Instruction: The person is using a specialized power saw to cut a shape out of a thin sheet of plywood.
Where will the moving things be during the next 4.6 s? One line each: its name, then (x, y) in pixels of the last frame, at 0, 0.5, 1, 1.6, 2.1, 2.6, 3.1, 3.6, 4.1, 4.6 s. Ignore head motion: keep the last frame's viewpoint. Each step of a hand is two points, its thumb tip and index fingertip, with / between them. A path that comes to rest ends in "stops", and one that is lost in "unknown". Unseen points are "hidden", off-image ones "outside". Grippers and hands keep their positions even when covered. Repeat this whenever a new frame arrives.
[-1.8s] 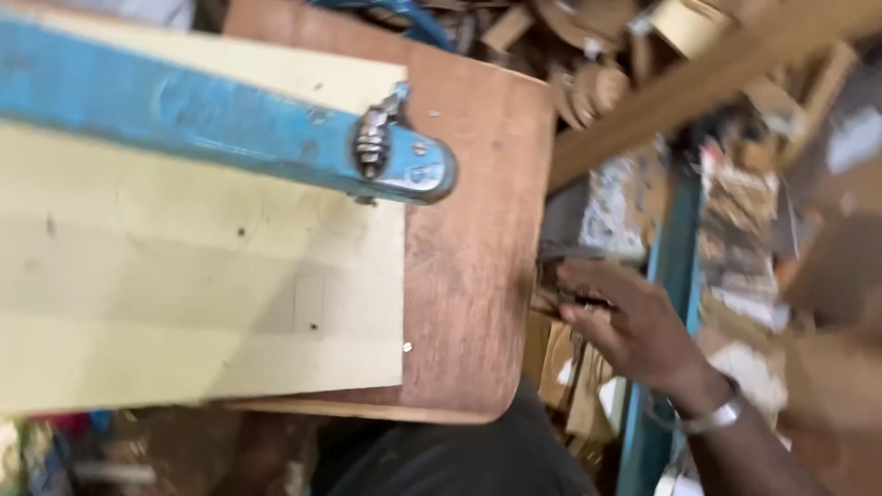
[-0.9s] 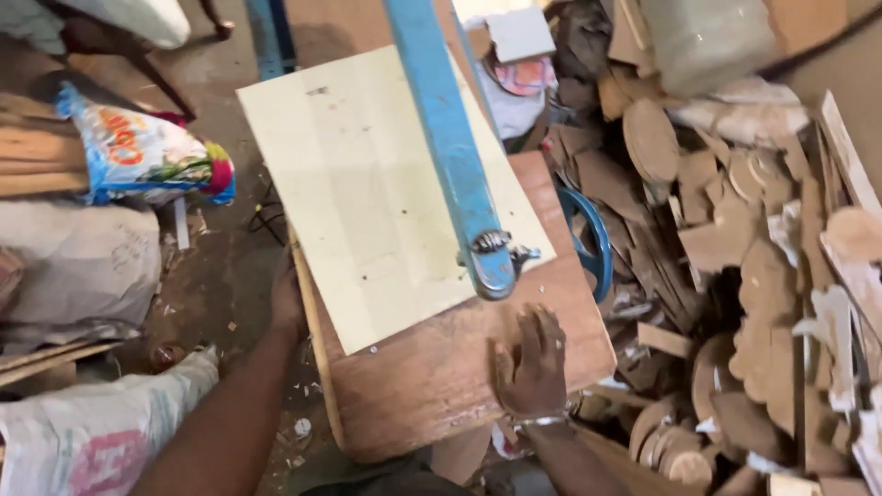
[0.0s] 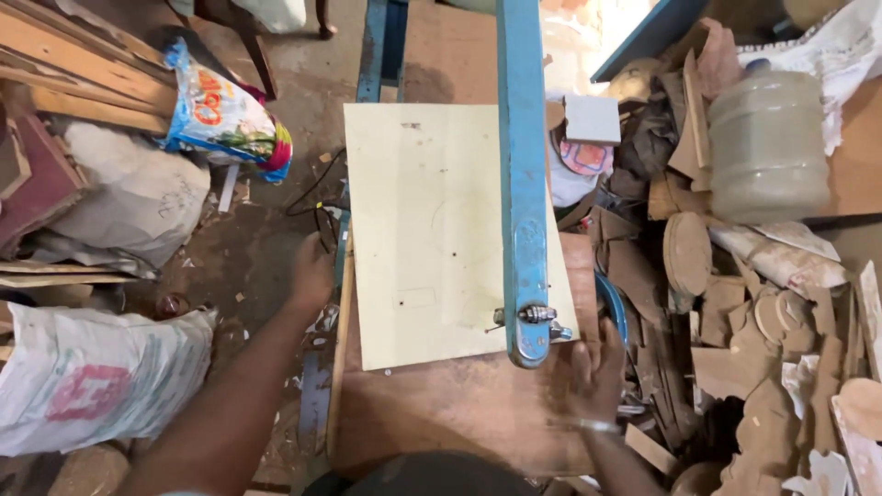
cream plywood sheet: (455, 227) (460, 235) (459, 235) (469, 229) (478, 224) (505, 198) (486, 220) (477, 212) stops
left hand: (345, 262)/(333, 235) (424, 307)/(407, 270) (427, 309)/(409, 271) (429, 300)/(412, 260) (420, 300)/(412, 257) (426, 287)/(420, 241) (419, 291)/(412, 245) (423, 285)/(413, 241) stops
right hand: (579, 343)/(607, 320) (535, 295)/(537, 260) (533, 291)/(538, 259) (538, 292)/(544, 262) (597, 291)/(613, 283) (604, 353)/(626, 354) (600, 312)/(601, 299) (524, 287)/(534, 265) (528, 293)/(541, 262) (529, 286)/(540, 258)

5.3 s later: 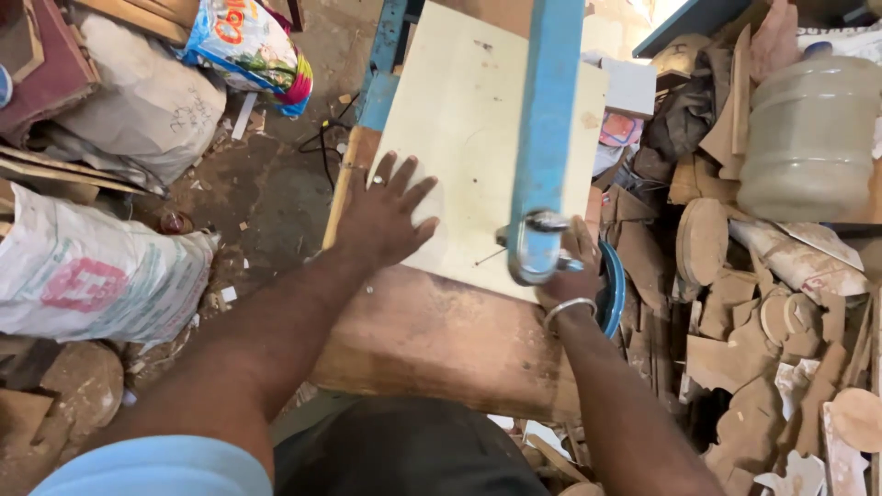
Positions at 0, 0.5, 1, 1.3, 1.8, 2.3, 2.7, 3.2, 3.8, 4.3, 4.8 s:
right hand: (541, 246)/(557, 221) (542, 258)/(566, 223) (548, 263)/(561, 237) (584, 250)/(585, 229) (543, 269)/(570, 233) (542, 269)/(570, 234) (541, 277)/(581, 237) (536, 281)/(582, 234) (555, 277)/(582, 251) (558, 266)/(577, 240) (555, 264)/(586, 225)

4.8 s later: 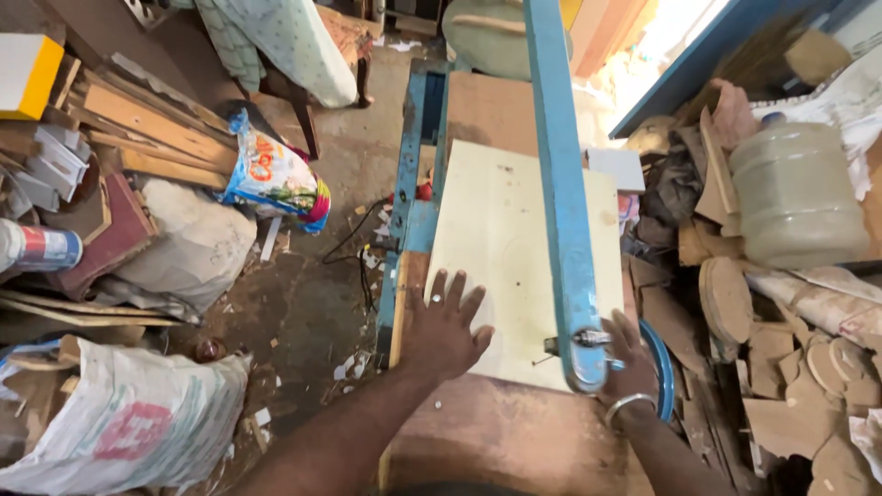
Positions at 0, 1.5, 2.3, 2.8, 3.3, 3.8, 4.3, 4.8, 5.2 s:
cream plywood sheet: (525, 265) (514, 257) (500, 256) (498, 253) (499, 255) (506, 255) (512, 257) (523, 257) (532, 258)
left hand: (489, 329)/(479, 285) (486, 339)/(470, 292) (481, 350)/(459, 303) (482, 348)/(459, 302) (483, 346)/(461, 300) (483, 343)/(465, 297) (483, 340)/(467, 292) (485, 337)/(473, 289) (491, 333)/(482, 286)
right hand: (594, 352)/(615, 311) (597, 336)/(603, 306) (577, 338)/(586, 301) (582, 336)/(589, 302) (581, 333)/(586, 300) (598, 318)/(589, 314) (582, 345)/(598, 314) (592, 344)/(595, 319) (651, 342)/(622, 318)

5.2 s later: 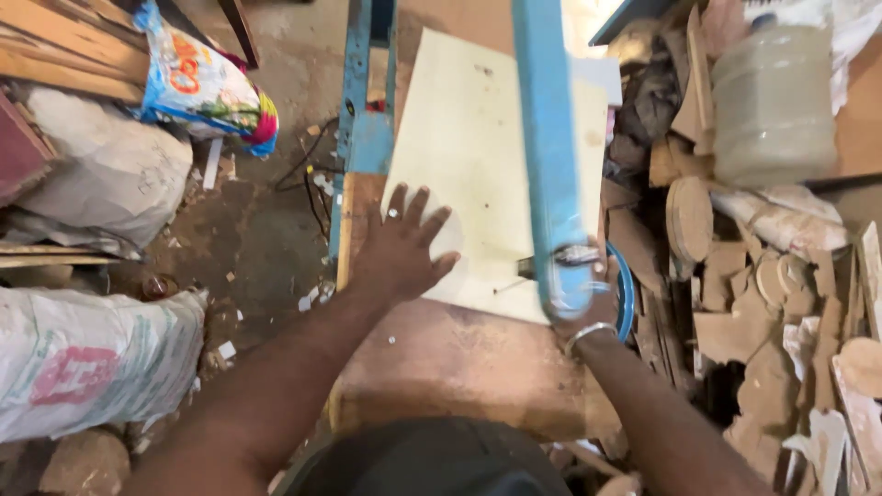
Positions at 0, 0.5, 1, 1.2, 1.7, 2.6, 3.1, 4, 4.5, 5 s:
cream plywood sheet: (499, 174) (502, 178) (523, 191) (528, 197) (551, 218) (516, 188) (577, 252) (585, 254) (583, 298) (580, 295)
left hand: (453, 256)/(443, 206) (460, 235)/(446, 191) (471, 233)/(460, 190) (475, 233)/(466, 189) (480, 229)/(476, 187) (466, 232)/(444, 188) (492, 224)/(490, 189) (493, 212)/(470, 174) (513, 219)/(511, 184) (515, 218)/(512, 185)
right hand: (616, 259)/(589, 236) (537, 289)/(540, 262) (537, 309)/(570, 274) (535, 314)/(557, 292) (530, 327)/(548, 323) (548, 315)/(565, 292) (523, 344)/(542, 330) (538, 343)/(550, 337) (506, 358)/(529, 323) (509, 369)/(524, 329)

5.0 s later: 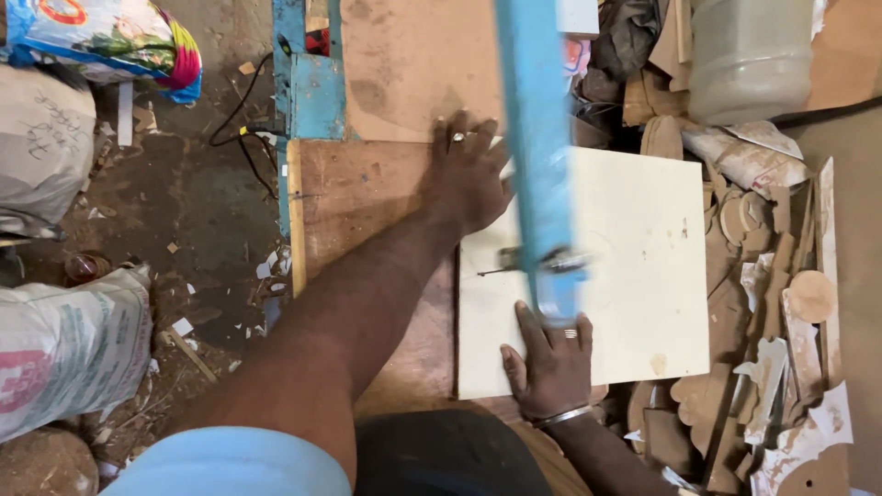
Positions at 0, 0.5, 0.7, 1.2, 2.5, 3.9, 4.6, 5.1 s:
cream plywood sheet: (582, 267) (582, 268) (581, 269) (571, 287) (594, 330) (567, 317) (561, 314) (549, 323)
left hand: (509, 178)/(504, 137) (524, 176)/(521, 130) (523, 176)/(521, 132) (525, 168)/(523, 126) (453, 311)/(434, 274) (451, 304)/(425, 276) (449, 296)/(421, 265) (445, 298)/(417, 265)
right hand: (506, 348)/(520, 304) (501, 346)/(519, 299) (498, 345)/(518, 299) (488, 346)/(512, 304) (506, 330)/(511, 292) (517, 163)/(515, 138) (510, 162)/(512, 125) (535, 146)/(544, 104)

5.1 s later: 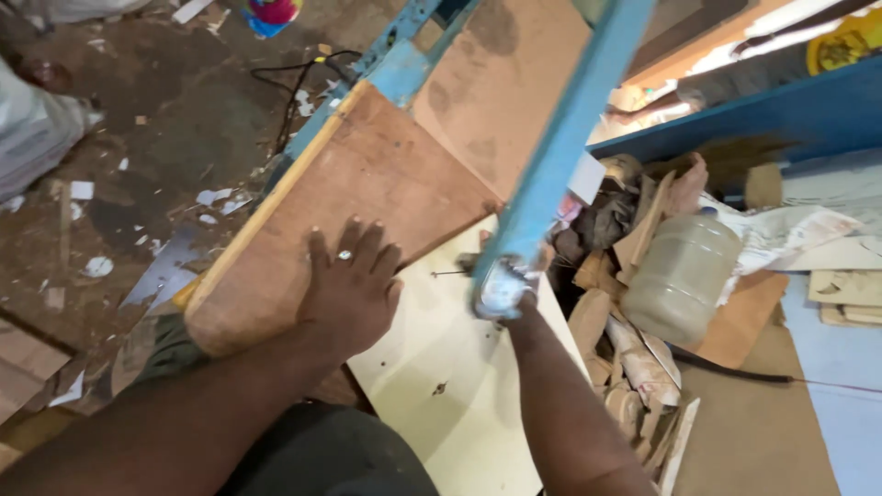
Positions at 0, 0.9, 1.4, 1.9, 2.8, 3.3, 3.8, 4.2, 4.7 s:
right hand: (516, 232)/(538, 206) (498, 237)/(519, 209) (493, 235)/(511, 209) (494, 237)/(513, 210) (503, 243)/(525, 217) (501, 242)/(522, 240) (507, 242)/(529, 221) (524, 250)/(532, 228) (535, 260)/(532, 242)

